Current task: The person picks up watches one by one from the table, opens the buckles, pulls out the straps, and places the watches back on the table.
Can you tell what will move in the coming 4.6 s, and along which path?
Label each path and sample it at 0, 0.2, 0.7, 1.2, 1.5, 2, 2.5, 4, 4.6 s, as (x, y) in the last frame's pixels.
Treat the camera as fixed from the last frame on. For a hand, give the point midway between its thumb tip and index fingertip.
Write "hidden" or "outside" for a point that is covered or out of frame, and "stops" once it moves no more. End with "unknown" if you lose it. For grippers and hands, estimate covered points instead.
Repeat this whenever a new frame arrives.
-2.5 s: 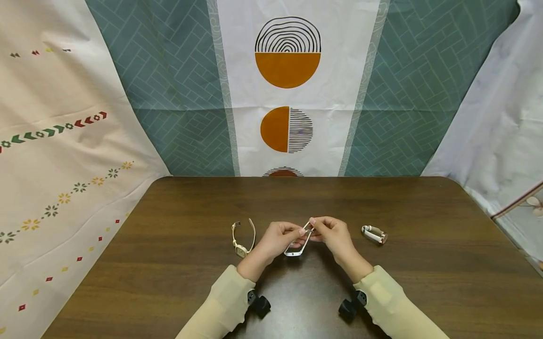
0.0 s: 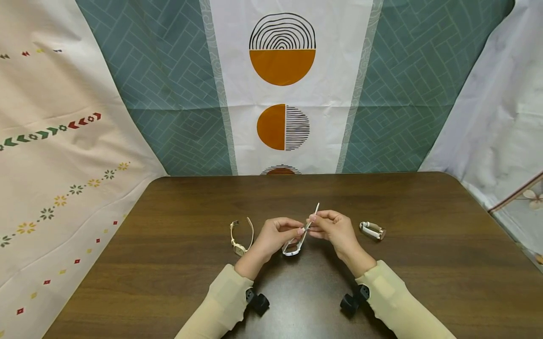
right hand: (308, 217) (307, 217) (306, 219) (303, 222) (303, 222) (303, 223) (304, 221) (298, 228) (298, 230)

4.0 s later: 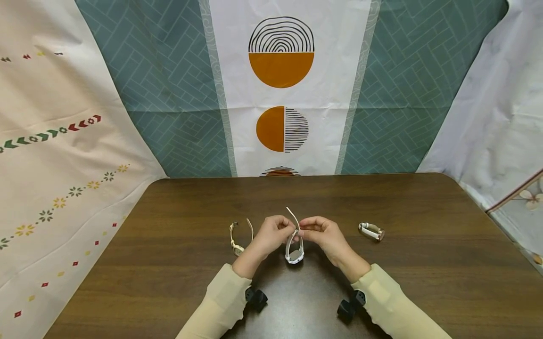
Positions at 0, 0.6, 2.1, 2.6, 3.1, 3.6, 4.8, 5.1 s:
white watch with grey face: (294, 249) (294, 248) (296, 248) (295, 247) (294, 245) (293, 246) (297, 243) (294, 236)
left hand: (293, 230) (292, 229) (294, 228) (293, 227) (291, 223) (288, 221) (282, 213) (280, 209)

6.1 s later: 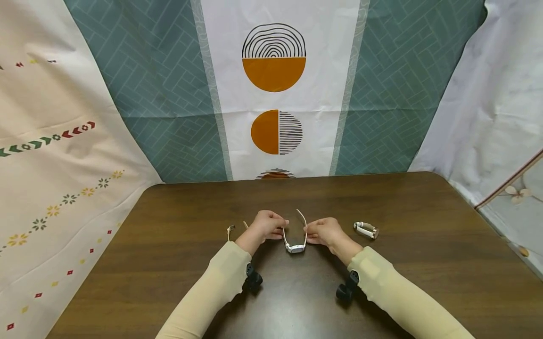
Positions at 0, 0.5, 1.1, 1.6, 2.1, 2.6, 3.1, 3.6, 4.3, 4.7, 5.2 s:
left hand: (284, 224) (283, 226) (279, 223) (283, 212) (315, 207) (342, 218) (356, 230) (361, 230) (362, 232) (362, 235) (354, 222)
right hand: (302, 231) (302, 232) (302, 232) (311, 224) (335, 212) (356, 211) (368, 221) (366, 226) (366, 228) (365, 232) (356, 223)

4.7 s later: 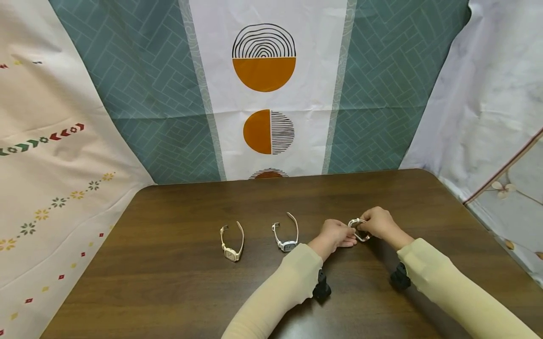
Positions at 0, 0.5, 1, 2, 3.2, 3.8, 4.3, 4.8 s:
white watch with rose-gold case: (359, 230) (351, 220) (334, 214) (312, 223) (312, 228) (307, 226) (305, 225) (303, 222)
left hand: (354, 233) (345, 219) (328, 214) (307, 222) (305, 223) (302, 220) (299, 218) (296, 215)
right hand: (357, 230) (348, 220) (331, 210) (313, 216) (312, 221) (311, 223) stops

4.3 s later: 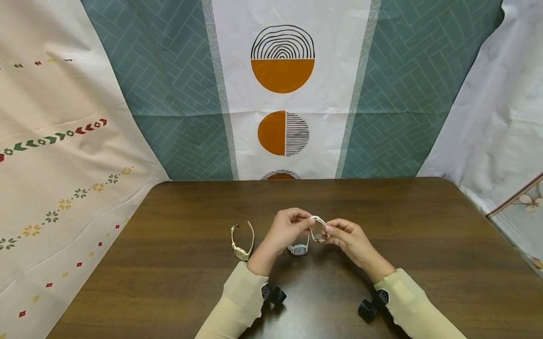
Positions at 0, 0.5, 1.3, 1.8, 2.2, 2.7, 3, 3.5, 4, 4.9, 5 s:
white watch with rose-gold case: (318, 229) (316, 226) (319, 228) (319, 230) (319, 232) (319, 233) (319, 234) (321, 235) (321, 235) stops

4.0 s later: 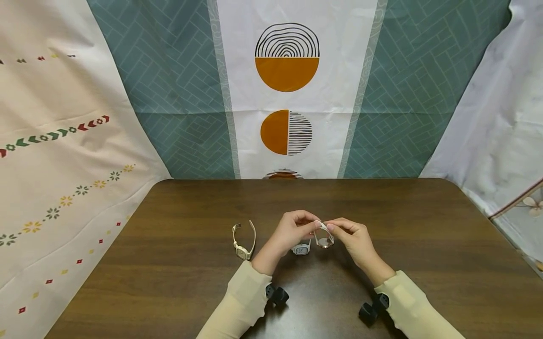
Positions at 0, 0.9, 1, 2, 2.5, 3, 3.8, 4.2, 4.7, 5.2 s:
white watch with rose-gold case: (324, 235) (326, 239) (326, 238) (326, 239) (325, 237) (326, 238) (328, 233) (325, 231) (326, 226) (328, 225)

